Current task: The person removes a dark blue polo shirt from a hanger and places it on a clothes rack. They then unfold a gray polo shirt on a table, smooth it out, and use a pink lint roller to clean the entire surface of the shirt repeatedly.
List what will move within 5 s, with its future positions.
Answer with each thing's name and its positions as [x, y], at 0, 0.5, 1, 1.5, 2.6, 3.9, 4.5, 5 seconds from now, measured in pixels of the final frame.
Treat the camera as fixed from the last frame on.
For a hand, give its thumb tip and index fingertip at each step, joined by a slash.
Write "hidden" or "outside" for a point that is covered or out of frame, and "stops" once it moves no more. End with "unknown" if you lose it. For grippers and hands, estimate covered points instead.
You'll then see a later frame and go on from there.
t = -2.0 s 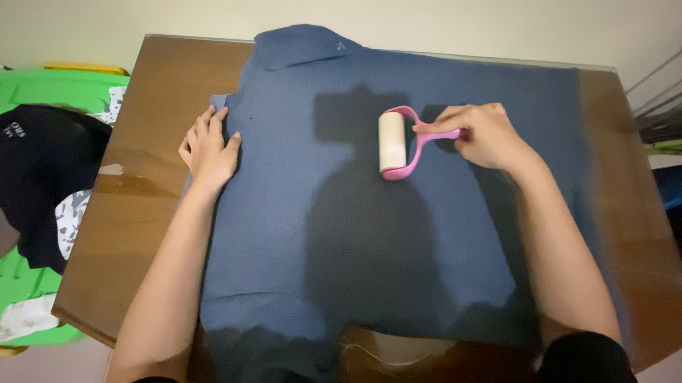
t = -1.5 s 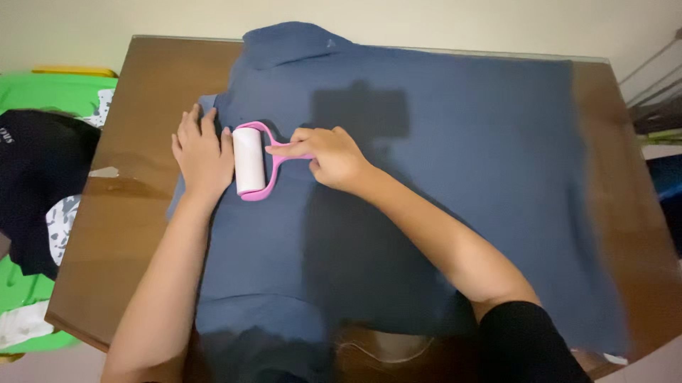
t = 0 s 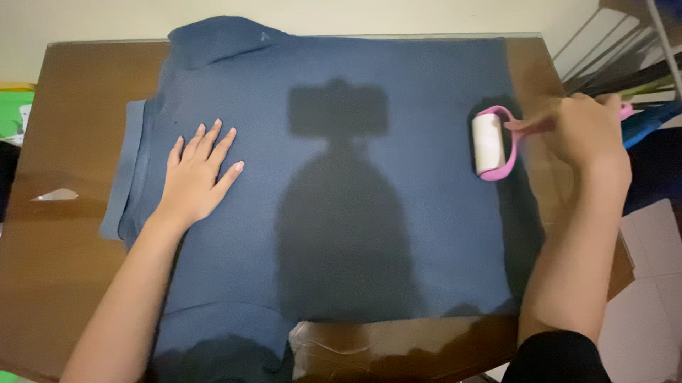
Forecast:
pink lint roller: [500, 141] [419, 141] [511, 150] [493, 71] [490, 57] [442, 66] [430, 132] [413, 62]
left hand: [240, 166]/[232, 131] [240, 165]/[233, 130] [240, 164]/[233, 129] [240, 166]/[232, 129] [240, 168]/[232, 131] [220, 154]/[198, 121] stops
right hand: [568, 127]/[547, 128] [484, 139]/[434, 132] [557, 167]/[550, 148] [502, 92]/[502, 80] [480, 92]/[490, 62] [443, 96]/[446, 70] [441, 152]/[443, 139] [414, 93]/[416, 60]

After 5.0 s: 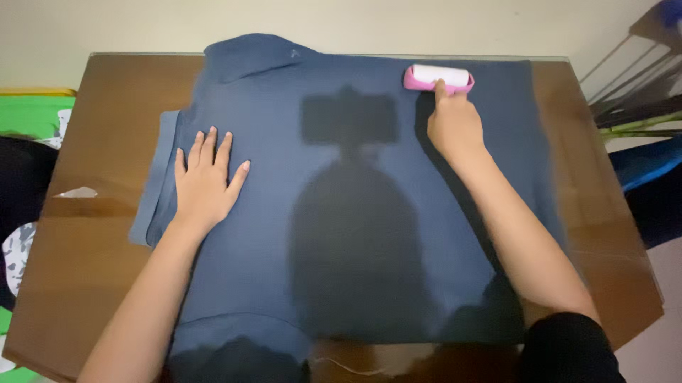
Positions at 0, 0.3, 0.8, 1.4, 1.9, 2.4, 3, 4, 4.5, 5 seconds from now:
pink lint roller: [439, 83] [446, 166] [427, 109] [442, 142] [388, 152] [238, 116] [257, 116] [250, 158] [367, 168] [334, 74]
left hand: [246, 165]/[227, 134] [246, 165]/[227, 133] [246, 165]/[226, 134] [236, 161]/[223, 132] [225, 162]/[203, 133] [218, 163]/[196, 134] [219, 163]/[195, 134] [226, 155]/[219, 124] [242, 164]/[228, 135] [241, 166]/[227, 137]
right hand: [439, 113]/[442, 81] [462, 196]/[455, 169] [436, 135]/[432, 112] [474, 174]/[454, 140] [429, 161]/[409, 141] [263, 143]/[251, 113] [303, 142]/[270, 109] [305, 153]/[262, 146] [392, 187]/[382, 157] [337, 97]/[340, 80]

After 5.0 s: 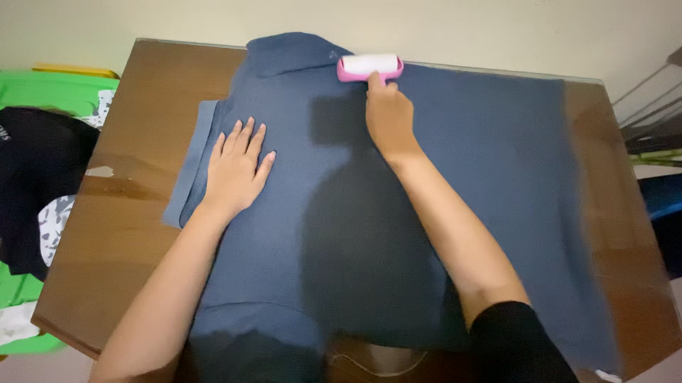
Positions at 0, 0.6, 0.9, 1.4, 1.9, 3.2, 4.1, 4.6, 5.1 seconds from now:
pink lint roller: [371, 71] [405, 158] [415, 83] [431, 158] [462, 147] [509, 126] [556, 92] [588, 206] [464, 176]
right hand: [371, 94]/[375, 78] [411, 177]/[418, 172] [408, 108]/[419, 95] [437, 187]/[439, 173] [470, 175]/[468, 150] [512, 154]/[519, 133] [553, 128]/[563, 94] [644, 241]/[622, 203] [520, 186]/[480, 171]

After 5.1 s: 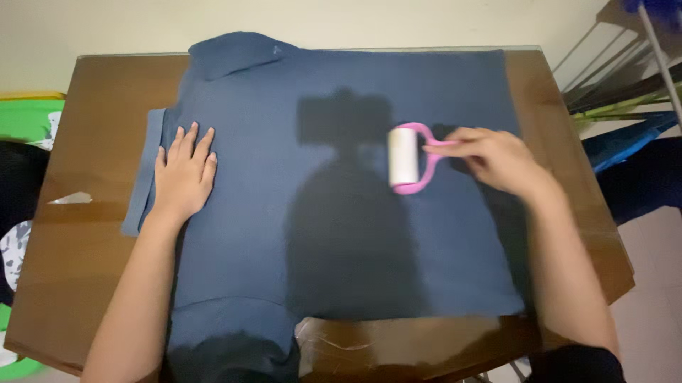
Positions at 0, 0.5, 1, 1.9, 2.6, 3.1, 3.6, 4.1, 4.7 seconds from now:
pink lint roller: [415, 156] [316, 164] [462, 164] [454, 130] [288, 162] [398, 175] [455, 151] [481, 163] [369, 157]
blue-gray polo shirt: [335, 185] [335, 185] [335, 185] [329, 163] [325, 168] stops
left hand: [213, 157]/[210, 131] [212, 157]/[208, 130] [220, 157]/[219, 135] [210, 172]/[196, 138] [206, 180]/[200, 149] [309, 264]/[322, 230] [277, 211]/[276, 179] [225, 185]/[211, 152] [202, 180]/[196, 152]
right hand: [467, 160]/[428, 150] [365, 158]/[324, 156] [494, 177]/[500, 153] [479, 153]/[488, 139] [326, 180]/[315, 157] [432, 183]/[422, 165] [469, 171]/[479, 151] [518, 188]/[514, 158] [417, 160]/[390, 143]

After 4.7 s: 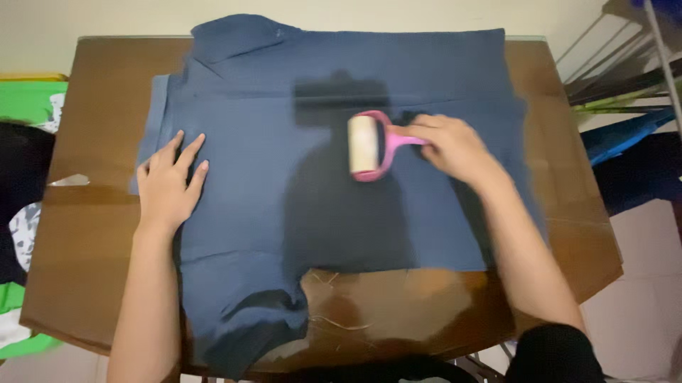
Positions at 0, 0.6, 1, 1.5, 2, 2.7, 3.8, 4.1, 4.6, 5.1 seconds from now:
pink lint roller: [376, 144] [266, 161] [452, 161] [409, 165] [220, 204] [442, 182] [483, 195] [448, 140] [459, 173] [483, 114]
left hand: [206, 166]/[200, 137] [191, 165]/[195, 140] [195, 165]/[196, 139] [195, 167]/[195, 140] [197, 167]/[194, 138] [237, 182]/[225, 146] [226, 172]/[216, 142] stops
right hand: [425, 147]/[398, 130] [314, 156]/[280, 145] [501, 162]/[480, 151] [458, 169]/[430, 152] [280, 206]/[234, 191] [491, 183]/[460, 173] [517, 231]/[509, 192] [455, 174]/[460, 143] [470, 201]/[469, 178] [479, 148]/[493, 119]

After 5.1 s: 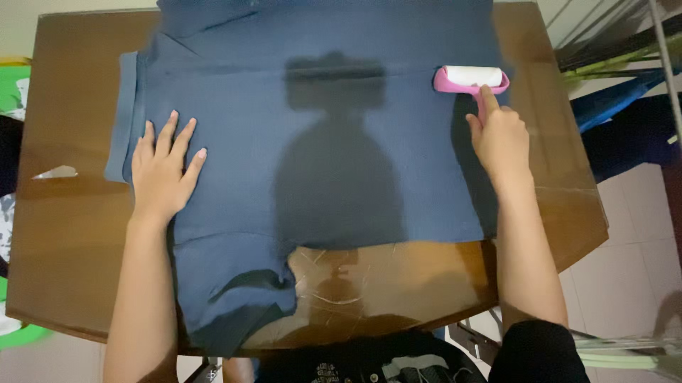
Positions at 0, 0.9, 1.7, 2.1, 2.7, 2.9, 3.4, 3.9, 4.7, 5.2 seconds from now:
pink lint roller: [474, 84] [438, 74] [524, 147] [524, 148] [399, 162] [326, 167] [195, 176] [401, 164] [427, 168] [473, 171]
blue-gray polo shirt: [318, 123] [310, 107] [309, 109] stops
left hand: [204, 153]/[193, 123] [226, 138]/[209, 102] [271, 276]/[269, 254] [245, 247]/[255, 239] [179, 196]/[174, 166] [170, 197]/[163, 166] [161, 195]/[154, 167] [174, 193]/[156, 165] [310, 205]/[306, 155] [301, 185]/[280, 141]
right hand: [470, 120]/[484, 89] [450, 101]/[464, 95] [507, 190]/[535, 179] [535, 184]/[549, 182] [414, 165]/[436, 158] [338, 166]/[363, 160] [198, 176]/[228, 166] [414, 162]/[443, 168] [445, 167]/[465, 176] [497, 201]/[506, 170]

